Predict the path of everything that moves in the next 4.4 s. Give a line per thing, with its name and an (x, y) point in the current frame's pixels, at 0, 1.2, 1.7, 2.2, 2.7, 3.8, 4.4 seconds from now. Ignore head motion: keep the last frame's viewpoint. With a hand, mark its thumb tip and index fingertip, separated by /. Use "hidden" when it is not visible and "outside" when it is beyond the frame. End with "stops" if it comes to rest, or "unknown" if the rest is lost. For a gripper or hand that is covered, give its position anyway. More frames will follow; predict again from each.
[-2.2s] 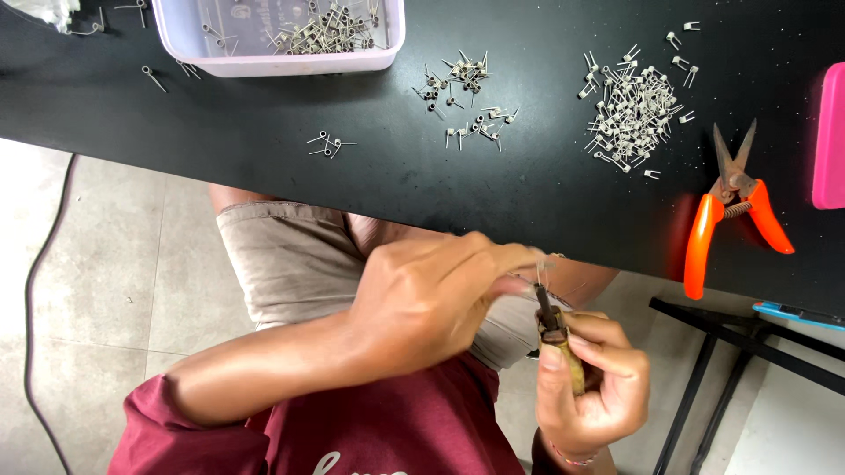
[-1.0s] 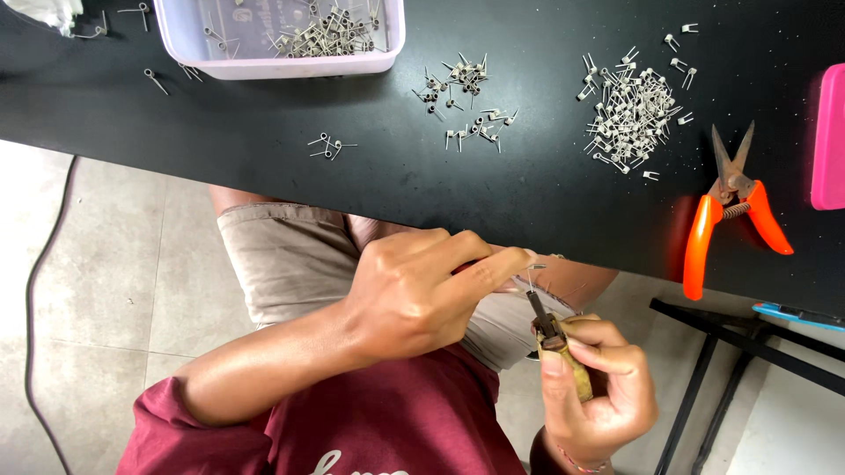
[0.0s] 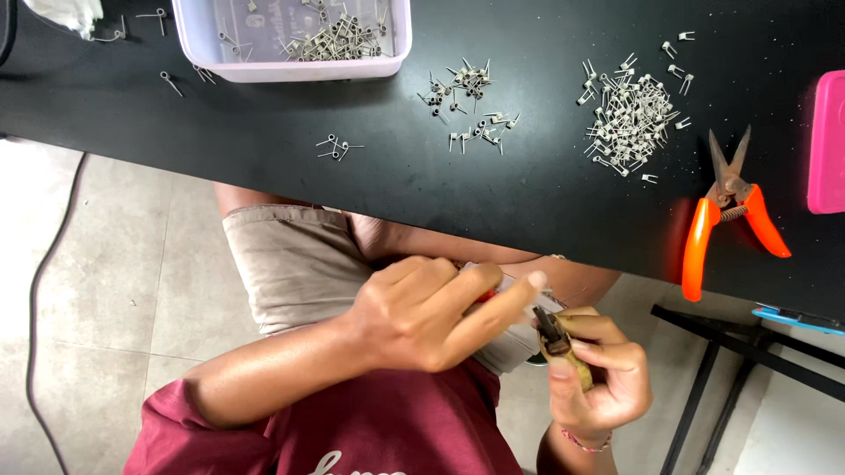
yellow-handled pliers: (558, 347) (555, 332) (552, 337) (557, 343) (558, 346) (558, 377) (571, 398)
red and black screwdriver: (486, 296) hidden hidden hidden (480, 288) hidden (532, 389)
small wire coil: hidden (535, 281) (537, 281) (543, 292) (542, 291) hidden (526, 389)
left hand: (511, 296)/(536, 281) (514, 278)/(531, 268) (496, 284)/(530, 272) (527, 293)/(538, 276) (524, 290)/(540, 250) (517, 320)/(532, 315) (511, 370)/(526, 372)
right hand: (556, 361)/(582, 354) (555, 343)/(578, 340) (550, 353)/(575, 347) (557, 354)/(581, 353) (559, 359)/(582, 357) (571, 392)/(582, 382) (589, 425)/(591, 395)

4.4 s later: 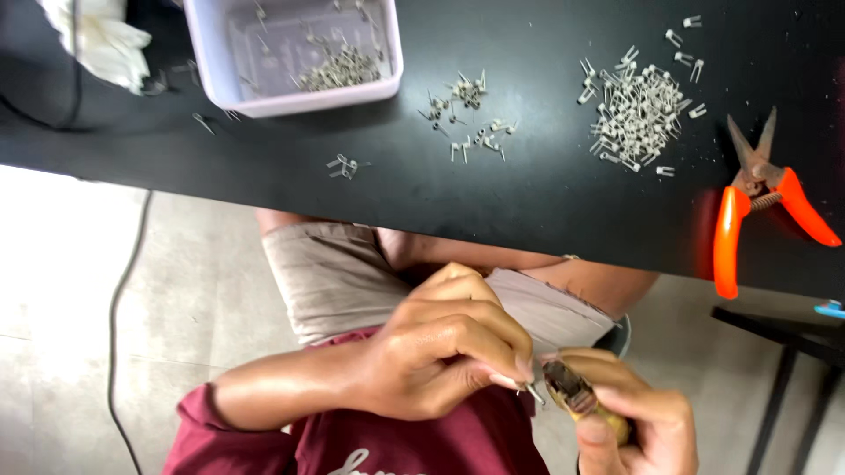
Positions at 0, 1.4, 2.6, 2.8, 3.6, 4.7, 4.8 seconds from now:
yellow-handled pliers: (581, 400) (565, 378) (546, 372) (548, 374) (550, 367) (580, 410) (570, 427)
red and black screwdriver: (526, 387) hidden (477, 323) (481, 323) (479, 316) (447, 365) (456, 367)
left hand: (504, 368)/(521, 370) (510, 366)/(521, 368) (528, 337)/(533, 334) (531, 336)/(531, 339) (535, 318)/(526, 328) (478, 426)/(517, 391) (482, 435)/(510, 406)
right hand: (598, 426)/(603, 396) (585, 405)/(595, 386) (573, 407)/(597, 393) (578, 409)/(601, 395) (569, 399)/(596, 391) (629, 391)/(611, 376) outside/(583, 398)

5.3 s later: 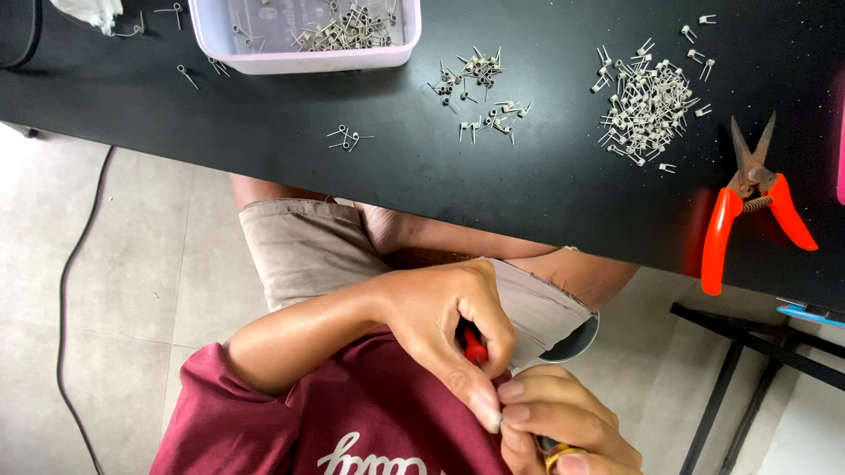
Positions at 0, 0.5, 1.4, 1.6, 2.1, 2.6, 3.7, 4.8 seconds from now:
yellow-handled pliers: (554, 453) (568, 442) (595, 410) (596, 404) (543, 353) (515, 326) stops
red and black screwdriver: (474, 350) (484, 349) (487, 328) (487, 331) (482, 312) (528, 287) (588, 210) (627, 140)
orange-handled snips: (754, 189) (754, 189) (754, 189) (754, 189) (754, 189) (763, 183) (623, 262) (797, 221)
small wire coil: hidden hidden (525, 374) (530, 368) (546, 350) (598, 312) (666, 214) hidden
left hand: (491, 420)/(468, 387) (513, 393)/(534, 383) (513, 383)/(539, 365) (509, 375)/(535, 368) (536, 345)/(546, 334) (593, 309)/(600, 303) (636, 192)/(661, 203) (671, 134)/(681, 138)
right hand: (521, 426)/(558, 454) (538, 410)/(584, 449) (541, 394)/(580, 386) (538, 395)/(580, 381) (509, 322)/(506, 298) (748, 210)/(817, 174) (615, 313)/(651, 259) (769, 224)/outside

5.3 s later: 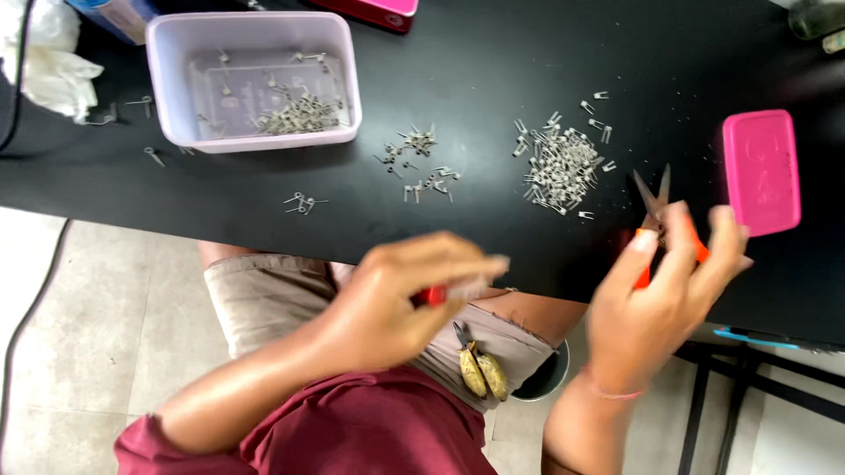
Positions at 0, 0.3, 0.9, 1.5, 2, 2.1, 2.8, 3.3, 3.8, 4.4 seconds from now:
red and black screwdriver: (434, 294) (414, 346) (407, 335) (418, 341) (420, 340) (416, 338) (419, 338) (423, 354) (434, 359) (442, 354)
small wire coil: hidden hidden hidden hidden hidden (476, 241) (485, 344) (507, 349) (492, 367) (496, 363)
left hand: (481, 287)/(508, 262) (428, 344)/(473, 333) (427, 334)/(461, 322) (439, 339)/(472, 327) (445, 339)/(476, 325) (442, 327)/(476, 320) (467, 327)/(470, 336) (472, 363)/(480, 332) (454, 341)/(478, 355) (457, 359)/(472, 328)
right hand: (657, 237)/(672, 210) (465, 191)/(454, 175) (498, 223)/(460, 204) (482, 232)/(475, 224) (476, 246)/(477, 240) (477, 245)/(476, 243) (495, 346)/(479, 344) (508, 353)/(506, 348) (492, 372)/(500, 366) (510, 364)/(505, 356)

